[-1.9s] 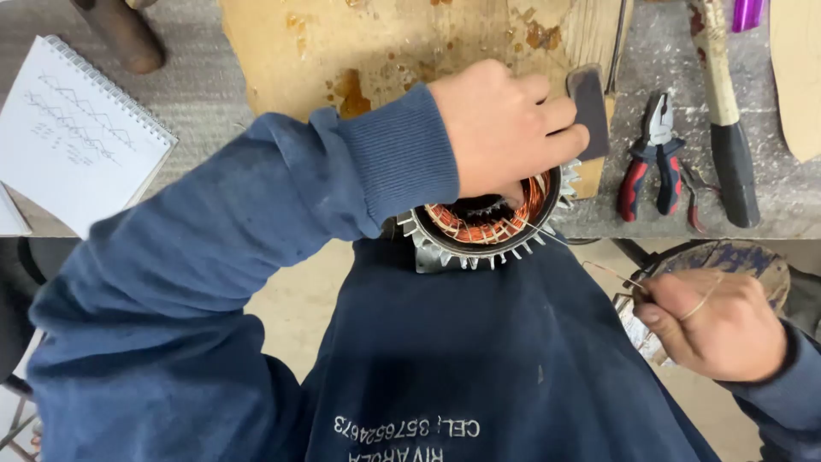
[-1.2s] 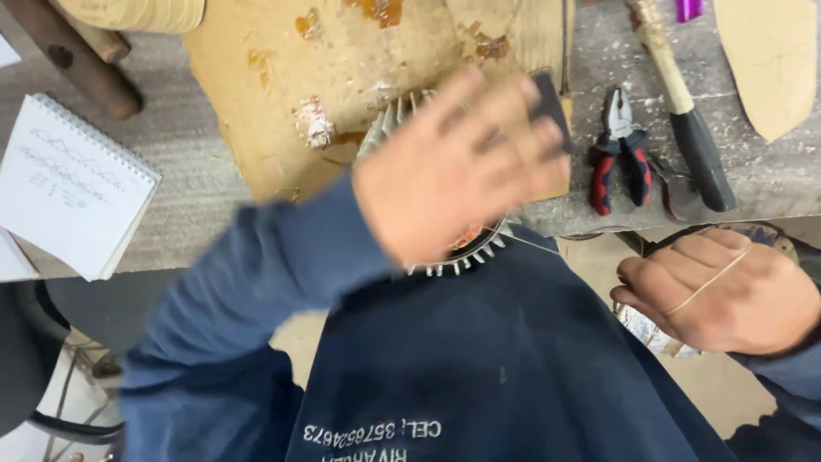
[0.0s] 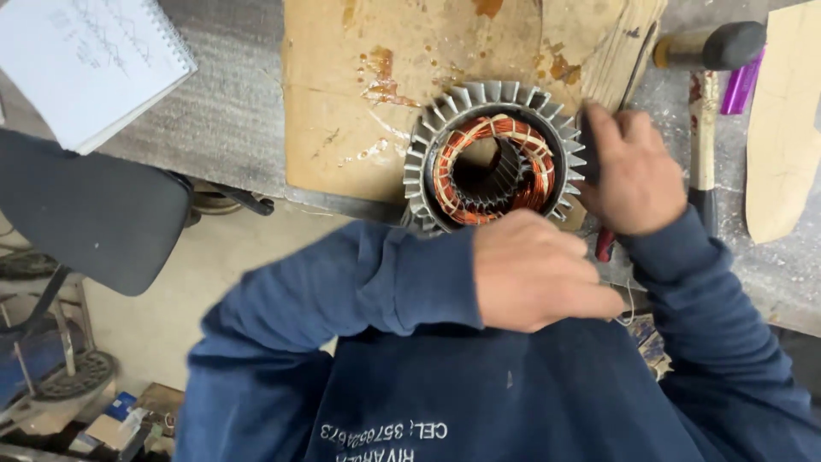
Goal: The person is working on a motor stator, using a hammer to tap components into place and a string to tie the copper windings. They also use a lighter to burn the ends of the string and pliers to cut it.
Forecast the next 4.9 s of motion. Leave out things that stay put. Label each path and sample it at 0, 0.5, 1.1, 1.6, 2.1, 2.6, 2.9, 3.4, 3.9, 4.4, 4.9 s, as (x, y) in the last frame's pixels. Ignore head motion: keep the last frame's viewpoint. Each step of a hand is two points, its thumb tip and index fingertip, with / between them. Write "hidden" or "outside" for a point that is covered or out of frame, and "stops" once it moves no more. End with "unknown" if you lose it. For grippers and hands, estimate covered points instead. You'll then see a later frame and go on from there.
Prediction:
flat dark brown plate: (589, 148) (716, 260) (519, 253) (520, 220) (562, 177) hidden hidden hidden hidden hidden hidden
length of cream lacing string: (626, 308) (631, 256) (652, 213) (644, 184) (637, 155) (649, 141) (639, 136) (649, 122) (660, 110) (685, 108) (689, 98)
copper wire lacing needle: hidden hidden (619, 236) (622, 206) (625, 175) (653, 163) hidden hidden hidden hidden hidden
left hand: (579, 296)/(604, 303) (627, 241)/(605, 248) (634, 201)/(618, 214) (625, 190)/(604, 205) (622, 143)/(605, 163) (628, 124)/(611, 148) (615, 119)/(612, 138) (630, 109)/(618, 133) (636, 91)/(629, 123) (643, 90)/(622, 123) (646, 85)/(633, 117)
right hand: (588, 185)/(591, 99) (735, 267)/(760, 243) (500, 278)/(546, 246) (501, 235)/(537, 255) (546, 228)/(524, 231) (561, 152)/(549, 209) (603, 159)/(596, 204) (624, 134)/(612, 188) (616, 138)/(604, 182) (528, 188)/(545, 204) (523, 167)/(535, 187)

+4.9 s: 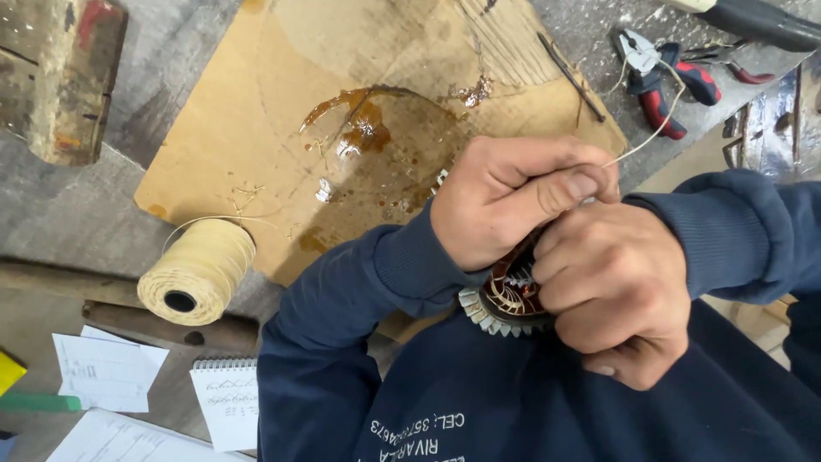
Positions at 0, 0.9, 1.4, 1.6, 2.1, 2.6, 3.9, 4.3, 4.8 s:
soft-faced mallet: (725, 13) (725, 13) (725, 13) (725, 13) (725, 13) (725, 13) outside (588, 32) outside
flat dark brown plate: hidden hidden (718, 300) (701, 284) (660, 248) (632, 222) (638, 215) stops
length of cream lacing string: (644, 142) (540, 238) (711, 220) (791, 212) outside (617, 226) (644, 61) (673, 41) (648, 48)
left hand: (595, 176)/(612, 193) (576, 169)/(596, 173) (660, 262)/(672, 245) (716, 271)/(740, 254) outside/(818, 208) (804, 168)/(771, 143) outside outside outside
right hand: (588, 363)/(603, 325) (645, 311)/(656, 315) (800, 347)/(664, 257) (710, 307)/(640, 250) (671, 215)/(597, 185) (681, 127)/(646, 144) outside (516, 82)/(454, 56) outside

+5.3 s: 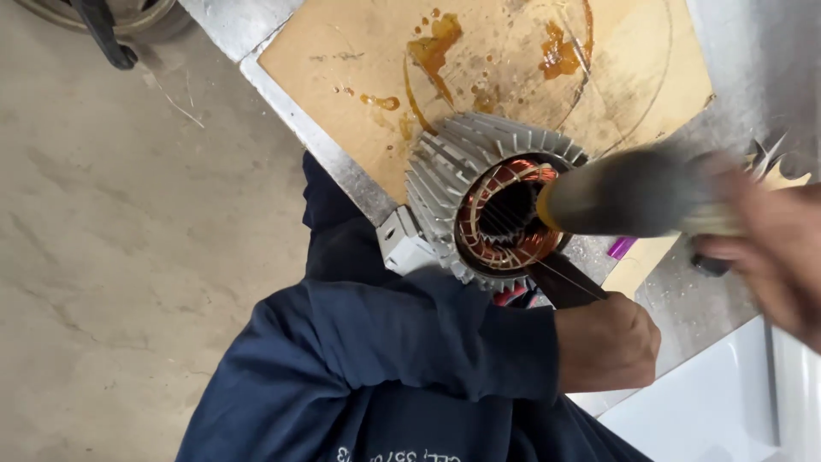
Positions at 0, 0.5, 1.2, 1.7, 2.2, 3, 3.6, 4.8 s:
soft-faced mallet: (693, 212) (592, 249) (587, 236) (567, 240) (597, 263) (652, 243) (652, 243) (530, 367)
length of cream lacing string: (567, 278) (565, 274) (563, 280) (552, 274) (741, 344) (643, 185) (713, 137) hidden
copper wire lacing needle: hidden hidden hidden hidden hidden (674, 215) (691, 118) hidden
left hand: (618, 324)/(615, 349) (622, 315)/(620, 315) (635, 309)/(633, 295) (629, 318)/(619, 325) (727, 338)/(730, 337) (684, 130)/(655, 167) (717, 114)/(667, 156) (719, 401)/(649, 378)
right hand: (693, 208)/(674, 201) (696, 251)/(609, 212) (660, 260)/(601, 205) (639, 263)/(616, 205) (597, 248)/(612, 216) (696, 310)/(593, 286) (709, 197)/(648, 244) (526, 372)/(516, 383)

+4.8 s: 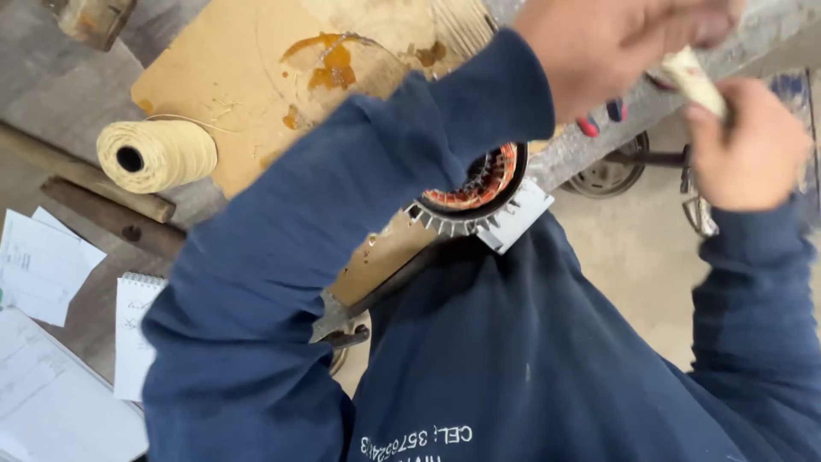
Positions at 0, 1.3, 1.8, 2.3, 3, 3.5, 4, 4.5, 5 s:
soft-faced mallet: (699, 87) (621, 220) (608, 178) (690, 177) (757, 73) outside outside outside outside
flat dark brown plate: (551, 136) (551, 136) (551, 136) (551, 136) (551, 136) (551, 136) (520, 105) outside (503, 1)
length of cream lacing string: hidden hidden hidden hidden (554, 155) (561, 147) (554, 172) (555, 168) (567, 170)
right hand: (697, 103)/(716, 108) (653, 238)/(635, 197) (643, 221)/(632, 165) (702, 198)/(692, 156) (728, 67)/(740, 39) outside (522, 154)/(471, 103) outside (568, 6)/outside

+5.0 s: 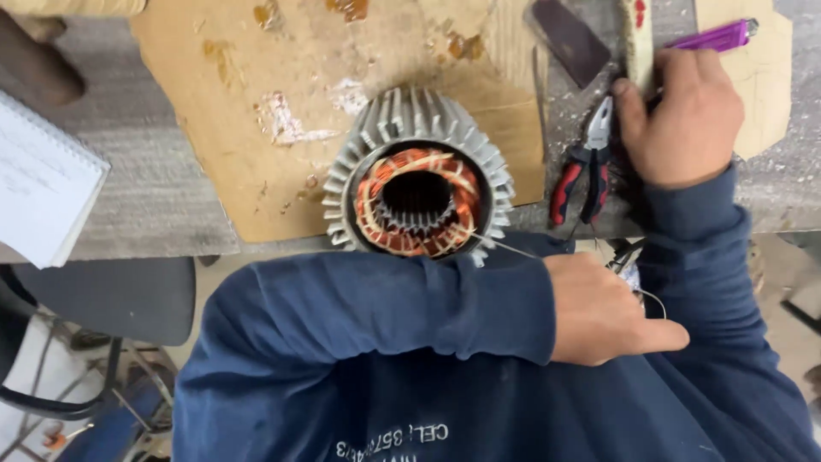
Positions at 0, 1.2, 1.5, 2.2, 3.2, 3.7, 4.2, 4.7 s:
finned motor stator with copper windings: (417, 182) (417, 182) (417, 182) (417, 182) (417, 182) (403, 174) (383, 159) (387, 155)
soft-faced mallet: (639, 64) (635, 248) (644, 244) (628, 97) (670, 57) stops
length of cream lacing string: (511, 248) (542, 228) (534, 232) (510, 244) hidden hidden hidden (527, 451)
left hand: (615, 322)/(666, 334) (639, 358)/(650, 363) (641, 351)/(652, 360) (677, 355)/(745, 357) (774, 323)/(801, 280) (535, 239)/(475, 204) (456, 248)/(383, 210) (442, 250)/(400, 220)
right hand: (621, 85)/(656, 69) (666, 258)/(663, 248) (686, 254)/(680, 238) (633, 130)/(647, 88) outside/(696, 225) outside outside/(676, 408) outside

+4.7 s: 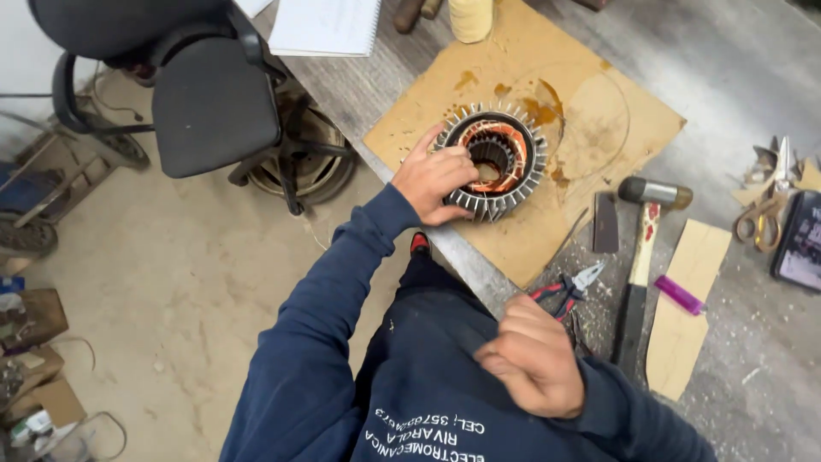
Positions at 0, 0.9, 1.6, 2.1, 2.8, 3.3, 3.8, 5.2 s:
finned motor stator with copper windings: (494, 159) (487, 149) (503, 137) stops
length of cream lacing string: (488, 225) (519, 347) (434, 395) (479, 333) (488, 210) (462, 142) (474, 175) (489, 164)
copper wire lacing needle: hidden hidden (429, 422) (453, 345) (497, 204) (504, 154) (491, 219) (466, 219)
left hand: (475, 212)/(477, 175) (475, 197)/(480, 172) (479, 173)/(484, 183) (499, 160)/(499, 180) (505, 103)/(496, 112) (491, 96)/(485, 113) (499, 90)/(487, 105) (508, 79)/(497, 95)
right hand: (485, 360)/(479, 358) (549, 413)/(545, 412) (428, 450)/(428, 455) outside (468, 211)/(468, 205) (469, 181)/(466, 187) (463, 242)/(477, 249) (460, 225)/(460, 235)

